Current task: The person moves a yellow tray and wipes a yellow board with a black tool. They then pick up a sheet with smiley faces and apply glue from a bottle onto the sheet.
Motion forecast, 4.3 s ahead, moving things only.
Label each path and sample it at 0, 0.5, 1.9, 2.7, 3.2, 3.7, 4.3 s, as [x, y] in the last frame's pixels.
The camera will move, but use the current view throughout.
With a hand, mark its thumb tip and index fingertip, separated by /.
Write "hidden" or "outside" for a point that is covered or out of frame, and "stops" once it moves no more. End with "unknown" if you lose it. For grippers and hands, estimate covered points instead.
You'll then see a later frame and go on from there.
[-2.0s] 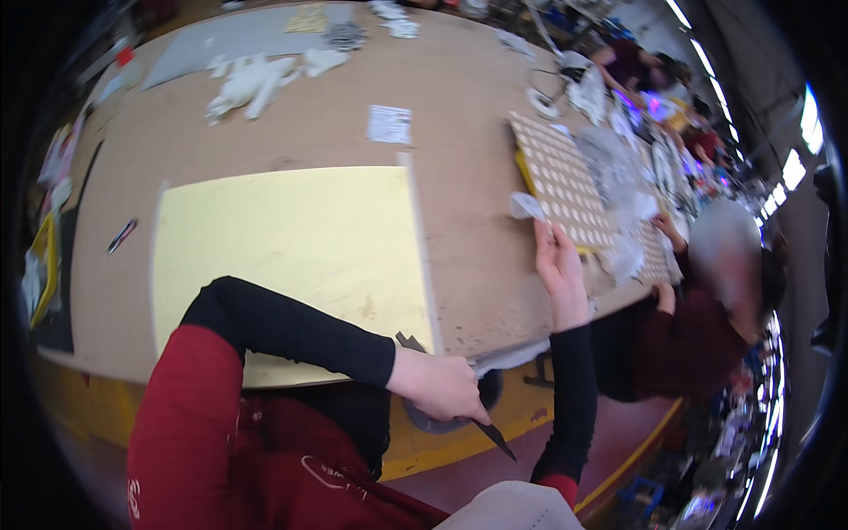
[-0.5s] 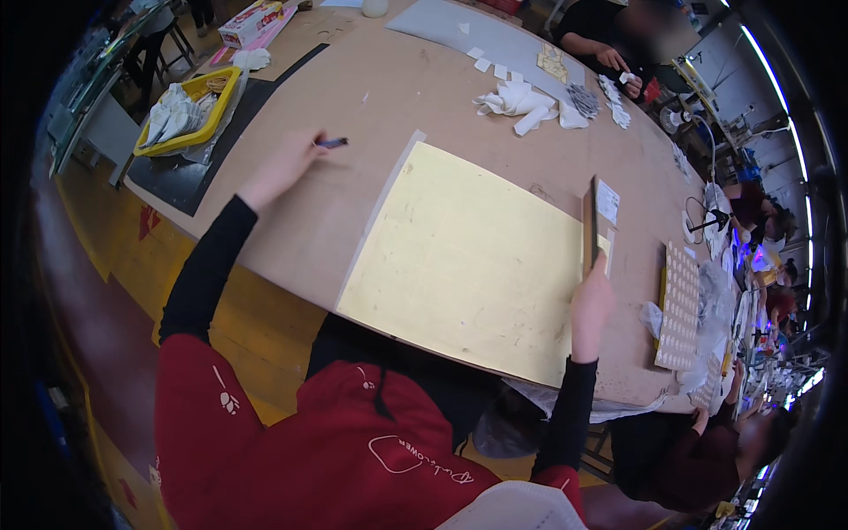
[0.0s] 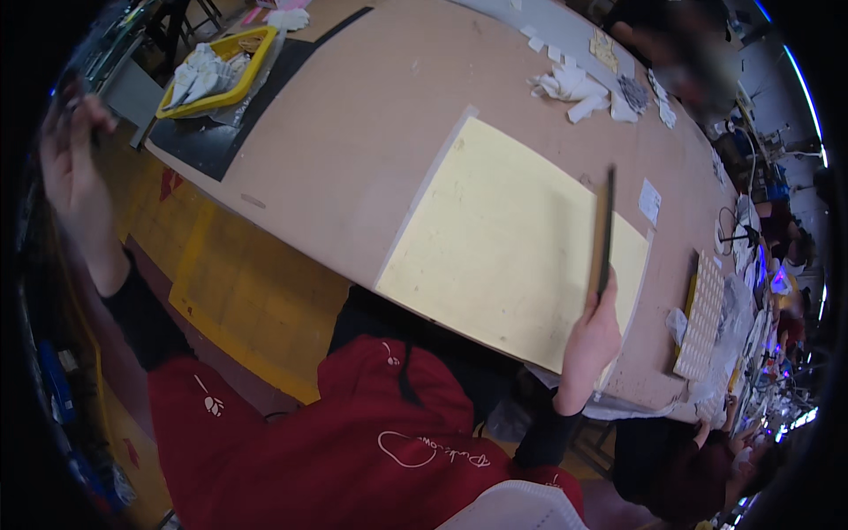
black and brown flat scraper tool: [603, 238] [412, 365] hidden [429, 132] [525, 69] [440, 16] hidden
small pink and black thread snips: [73, 106] [91, 98] [77, 250] [122, 206] [118, 224] [125, 209] [101, 236]
left hand: [81, 114]/[88, 87] [107, 128]/[108, 91] [86, 251]/[74, 231] [131, 208]/[126, 187] [126, 228]/[123, 212] [133, 222]/[134, 205] [105, 241]/[108, 222]
right hand: [596, 298]/[615, 264] [470, 334]/[456, 301] [333, 267]/[286, 275] [474, 188]/[458, 168] [523, 93]/[520, 79] [438, 68]/[432, 59] [340, 206]/[306, 212]

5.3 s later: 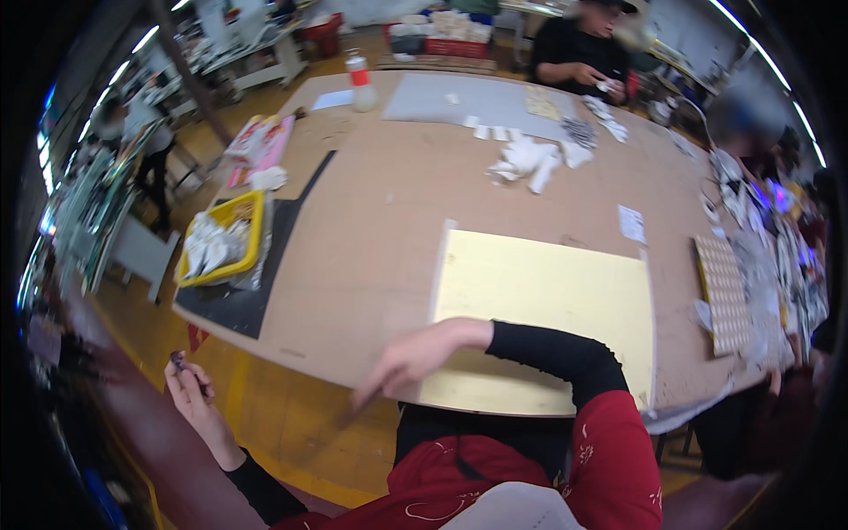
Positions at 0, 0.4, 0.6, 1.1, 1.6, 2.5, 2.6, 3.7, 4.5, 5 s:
black and brown flat scraper tool: [338, 424] [635, 262] [640, 273] [646, 352] [640, 431] [628, 456] [623, 453] hidden hidden hidden
small pink and black thread snips: [179, 362] [294, 279] [293, 262] [313, 260] [306, 272] stops
left hand: [186, 365]/[180, 348] [297, 285]/[293, 271] [293, 267]/[286, 249] [325, 252]/[325, 235] [413, 247]/[418, 237] [493, 283]/[495, 279] [497, 284]/[498, 280] [504, 274]/[502, 273] [525, 284]/[523, 282] [527, 287]/[527, 286]
right hand: [380, 365]/[349, 356] [640, 297]/[648, 259] [642, 307]/[646, 276] [570, 408]/[540, 402] [670, 451]/[659, 437] [636, 473]/[635, 463] [632, 459]/[631, 453] [650, 393]/[656, 383] [654, 403]/[667, 400] [556, 453]/[549, 454]

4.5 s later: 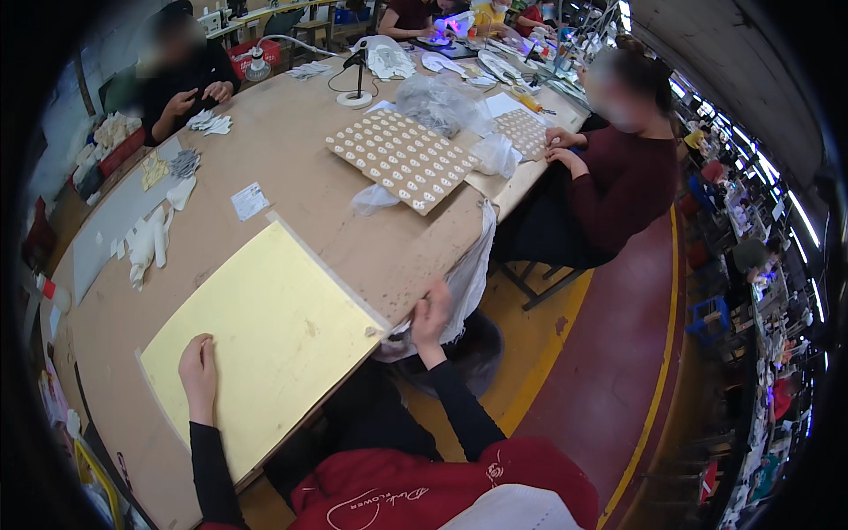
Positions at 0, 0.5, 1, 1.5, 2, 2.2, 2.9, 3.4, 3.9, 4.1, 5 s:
left hand: [206, 342]/[207, 340] [210, 342]/[212, 340] [213, 342]/[213, 338] [213, 343]/[214, 340] [215, 348]/[214, 343] [215, 356]/[215, 350] [254, 387]/[245, 371] [254, 389]/[246, 366] [251, 389]/[244, 370] stops
right hand: [420, 301]/[430, 286] [430, 390]/[432, 392] [461, 376]/[451, 378] [444, 378]/[469, 380] [452, 316]/[485, 306] [338, 326]/[346, 307] [235, 390]/[207, 373] stops

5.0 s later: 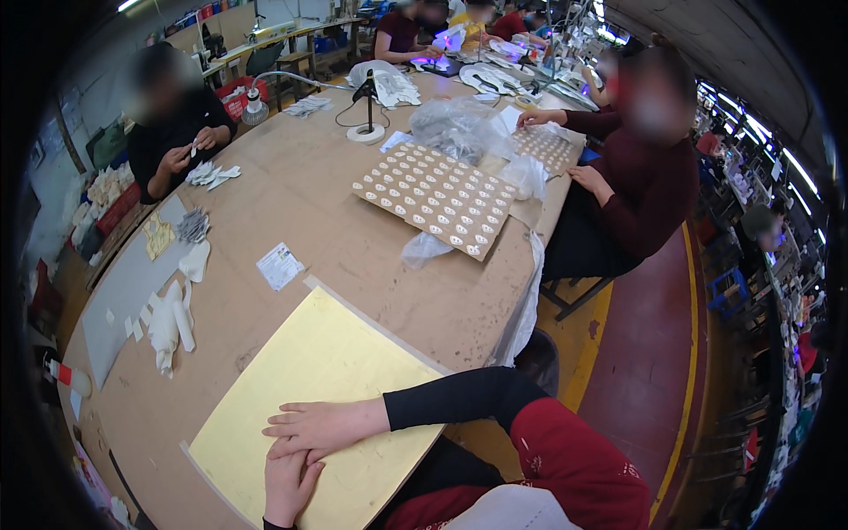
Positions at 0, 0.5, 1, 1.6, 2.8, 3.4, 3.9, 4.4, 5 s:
cardboard sheet with white smiley faces: [546, 148] [546, 148] [546, 148] [566, 221] [315, 393] [302, 414] [295, 421] stops
orange glue squeeze bottle: hidden hidden hidden hidden hidden hidden hidden [594, 213] [532, 232]
left hand: [323, 468]/[312, 450] [323, 468]/[313, 450] [321, 464]/[308, 436] [313, 461]/[305, 438] [229, 447]/[232, 431] [210, 443]/[207, 428] [189, 444]/[184, 429] [184, 450]/[181, 435] [221, 438]/[219, 421]
right hand: [309, 463]/[275, 456] [311, 465]/[275, 457] [315, 402]/[287, 386] [641, 299]/[607, 265] outside [570, 237]/[563, 203] [559, 217]/[558, 214] [599, 232]/[573, 212] [526, 268]/[485, 248]

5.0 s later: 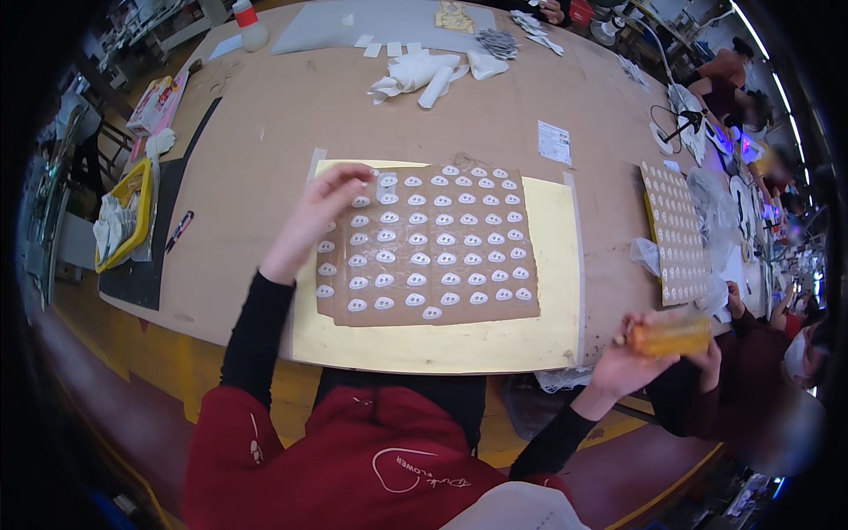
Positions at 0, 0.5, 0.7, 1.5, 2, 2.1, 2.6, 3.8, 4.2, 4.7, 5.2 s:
orange glue squeeze bottle: [669, 337] [511, 204] [501, 209] [477, 263] [459, 270] [455, 263] [466, 260] [454, 267] [556, 223] [554, 228] [563, 229]
left hand: [360, 187]/[372, 175] [452, 267]/[455, 225] [443, 260]/[445, 226] [410, 219]/[419, 208] [414, 218]/[419, 216] [409, 218]/[410, 217] [392, 227]/[400, 198] [354, 223]/[346, 200] [271, 210]/[256, 192] [272, 216]/[261, 220] [279, 215]/[265, 230]
right hand: [672, 354]/[666, 310] [523, 216]/[501, 168] [525, 206]/[496, 179] [450, 286]/[488, 230] [424, 298]/[483, 251] [428, 292]/[483, 240] [426, 289]/[475, 242] [426, 284]/[462, 237] [583, 234]/[552, 203] [553, 222]/[579, 190] [573, 214]/[578, 199]

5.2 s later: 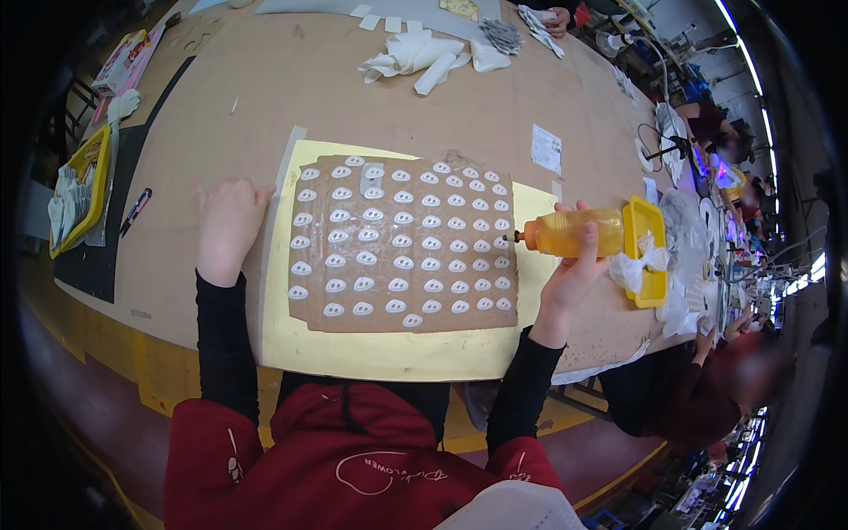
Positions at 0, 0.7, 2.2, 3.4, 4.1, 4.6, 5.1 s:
orange glue squeeze bottle: [576, 233] [595, 243] [551, 350] [541, 353] [535, 349] [535, 341] [539, 337]
left hand: [267, 187]/[247, 203] [312, 183]/[294, 176] unknown
right hand: [592, 221]/[590, 206] [628, 247]/[599, 219] [565, 352]/[560, 330] [550, 355]/[553, 331] [536, 351]/[547, 325] [526, 342]/[548, 316] [532, 336]/[548, 312]

